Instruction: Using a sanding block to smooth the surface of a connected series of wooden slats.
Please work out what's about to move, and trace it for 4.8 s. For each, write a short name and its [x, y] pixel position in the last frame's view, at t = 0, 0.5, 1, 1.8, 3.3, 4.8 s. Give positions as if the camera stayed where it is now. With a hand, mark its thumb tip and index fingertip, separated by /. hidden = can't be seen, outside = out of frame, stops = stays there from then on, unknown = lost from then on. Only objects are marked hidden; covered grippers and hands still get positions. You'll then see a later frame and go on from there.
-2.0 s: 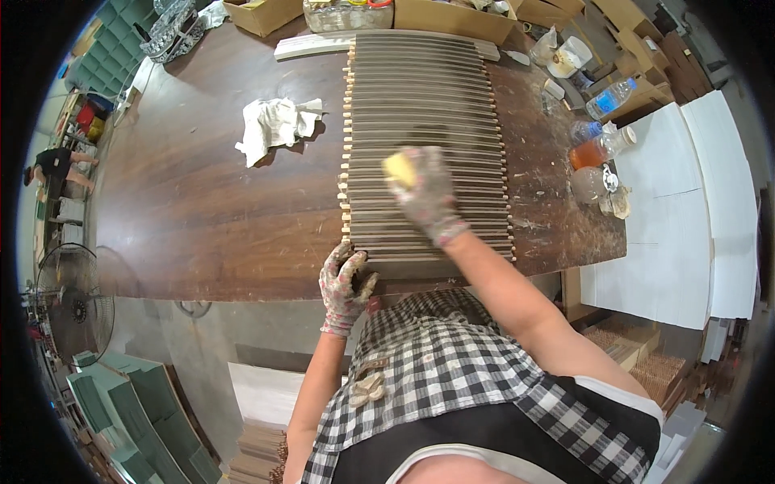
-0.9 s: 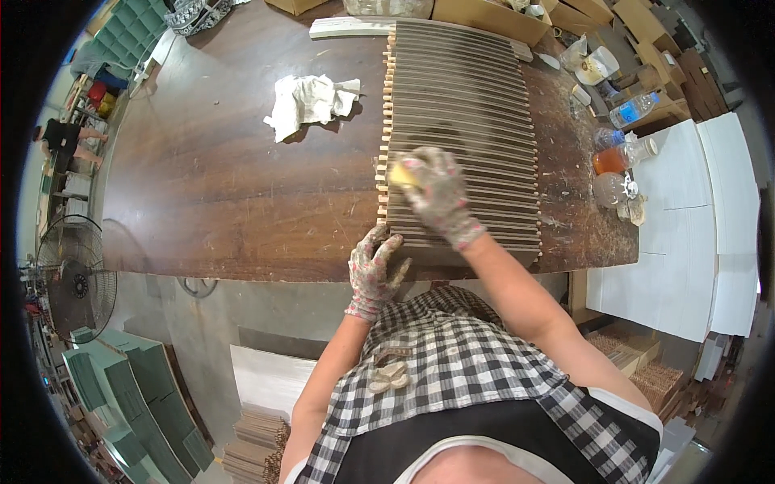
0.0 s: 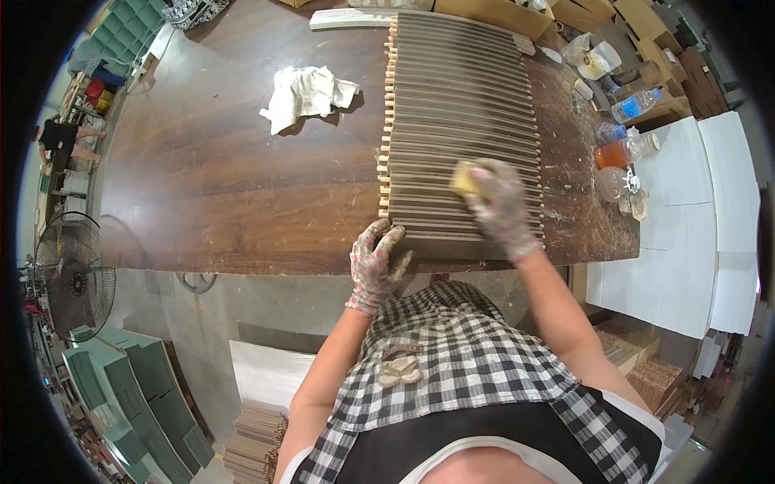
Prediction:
yellow sanding block: [466, 180] [402, 191] [566, 205] [551, 206] [387, 216] [567, 213]
left hand: [407, 253]/[400, 228] [405, 251]/[390, 227] [399, 244]/[386, 223] [406, 239]/[391, 220] [395, 232]/[387, 218] [391, 221]/[380, 208]
right hand: [470, 191]/[475, 173] [402, 201]/[412, 176] [554, 208]/[567, 188] [535, 204]/[548, 186] [391, 226]/[399, 199] [551, 214]/[568, 200]

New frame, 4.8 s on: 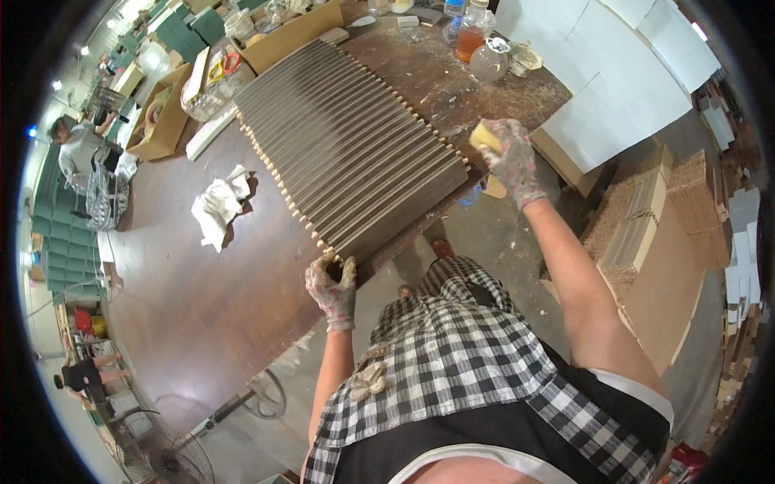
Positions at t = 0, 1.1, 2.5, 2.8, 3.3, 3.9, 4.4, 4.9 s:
yellow sanding block: [486, 138] [400, 143] [399, 73] [350, 48] [341, 42] [309, 58] [360, 35] [244, 113]
left hand: [350, 260]/[333, 257] [362, 282]/[343, 274] [377, 303]/[355, 292] [376, 308]/[353, 299] [377, 311]/[353, 303] stops
right hand: [474, 150]/[476, 126] [412, 151]/[399, 128] [399, 81]/[390, 65] [351, 55]/[347, 40] [339, 48]/[332, 39] [315, 64]/[303, 53] [355, 44]/[344, 33] [254, 108]/[238, 106]

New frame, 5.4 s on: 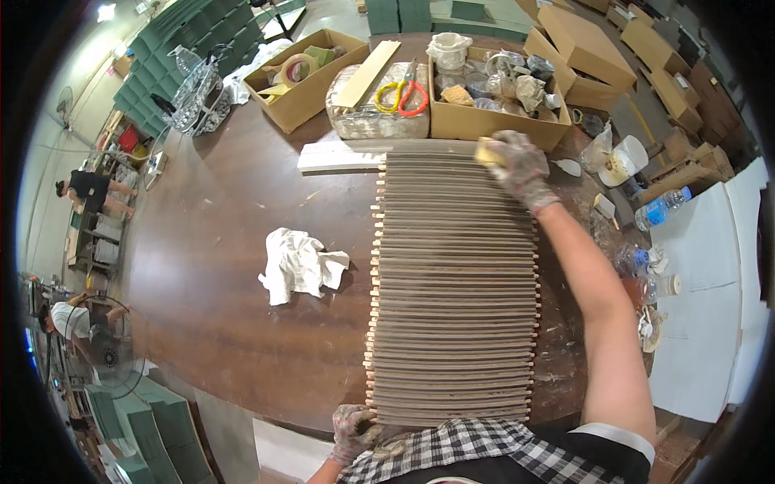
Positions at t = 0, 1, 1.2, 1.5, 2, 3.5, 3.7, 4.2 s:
yellow sanding block: [488, 152] [527, 160] [499, 156] [405, 161] [441, 162] [456, 187] [548, 192] [540, 192]
left hand: [383, 426]/[373, 414] [381, 428]/[372, 417] [381, 430]/[371, 417] [381, 429]/[368, 416] [378, 428]/[367, 417] [373, 425]/[357, 412] stops
right hand: [493, 165]/[488, 144] [524, 167]/[519, 149] [498, 164]/[501, 145] [416, 172]/[413, 149] [446, 174]/[448, 151] [471, 198]/[472, 176] [541, 199]/[541, 179] [535, 202]/[533, 184]

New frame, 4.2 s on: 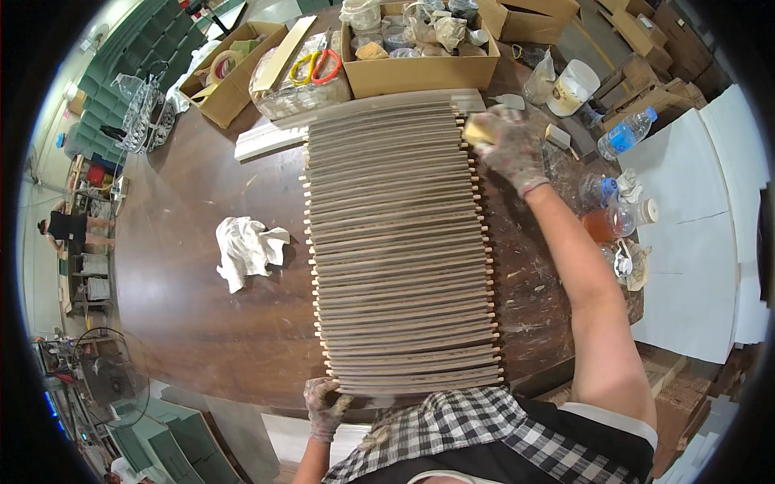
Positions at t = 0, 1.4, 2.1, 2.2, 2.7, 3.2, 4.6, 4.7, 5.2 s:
yellow sanding block: [477, 131] [462, 156] [452, 158] [497, 153] [479, 162] [370, 188] [474, 180] [512, 182] [360, 214]
right hand: [474, 142]/[467, 123] [456, 162]/[460, 146] [466, 164]/[458, 145] [481, 161]/[477, 140] [474, 173]/[472, 152] [380, 201]/[369, 183] [476, 188]/[472, 169] [495, 186]/[495, 167] [377, 224]/[362, 210]

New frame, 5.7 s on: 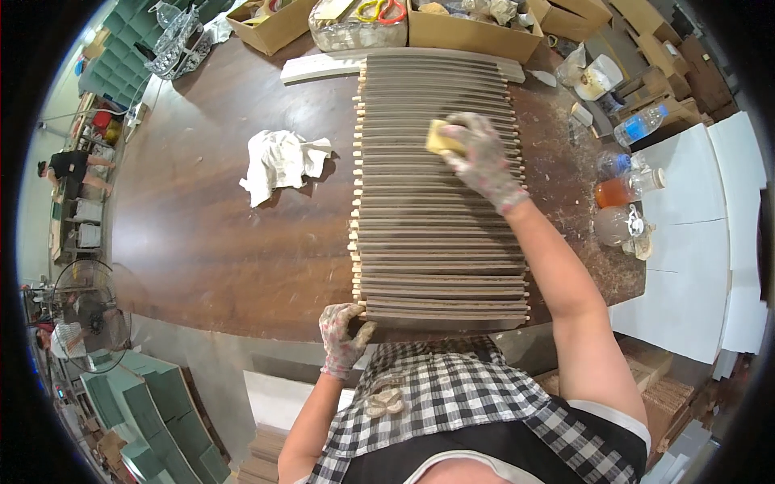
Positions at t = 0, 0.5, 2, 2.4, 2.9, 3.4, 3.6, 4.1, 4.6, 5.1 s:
yellow sanding block: [441, 138] [499, 145] [362, 157] [565, 175] [355, 181] [517, 194] [457, 207] [524, 229] [544, 237] [431, 154]
left hand: [374, 323]/[361, 308] [374, 321]/[362, 306] [377, 319]/[364, 304] [379, 317]/[366, 302] [374, 316]/[358, 302] [371, 312]/[357, 298] [371, 312]/[357, 297] [369, 311]/[354, 297] stops
right hand: [451, 154]/[449, 135] [499, 156]/[502, 136] [377, 171]/[366, 152] [557, 181]/[561, 162] [369, 194]/[357, 175] [516, 206]/[522, 187] [469, 222]/[467, 202] [525, 242]/[529, 225] [545, 244]/[552, 226] [438, 168]/[436, 150]

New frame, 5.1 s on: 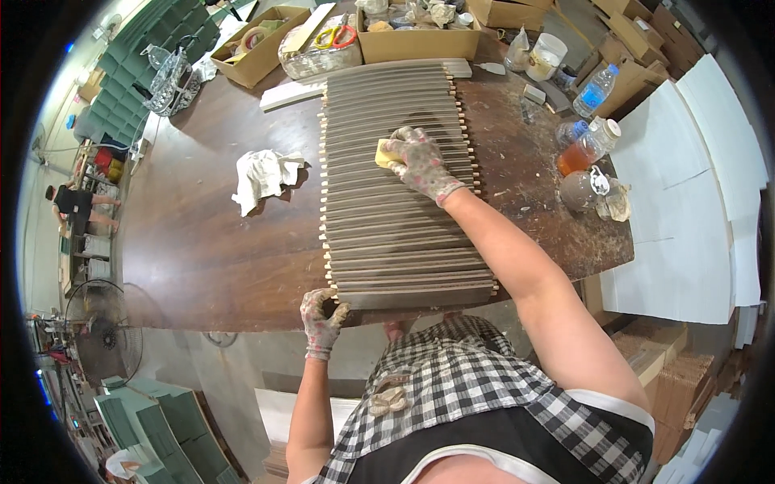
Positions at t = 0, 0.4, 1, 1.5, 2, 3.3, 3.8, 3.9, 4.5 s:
yellow sanding block: [387, 152] [452, 146] [498, 145] [456, 111] [484, 110] [470, 92] [486, 97] [466, 87] [483, 104]
left hand: [347, 305]/[333, 294] [346, 306]/[333, 294] [344, 310]/[329, 298] [347, 312]/[331, 300] [351, 312]/[334, 299] [353, 317]/[337, 304] stops
right hand: [396, 164]/[391, 148] [460, 159]/[455, 140] [496, 153]/[495, 134] [455, 119]/[449, 106] [479, 120]/[474, 106] [464, 99]/[463, 84] [480, 103]/[479, 88] [466, 94]/[462, 79] [481, 111]/[489, 96]

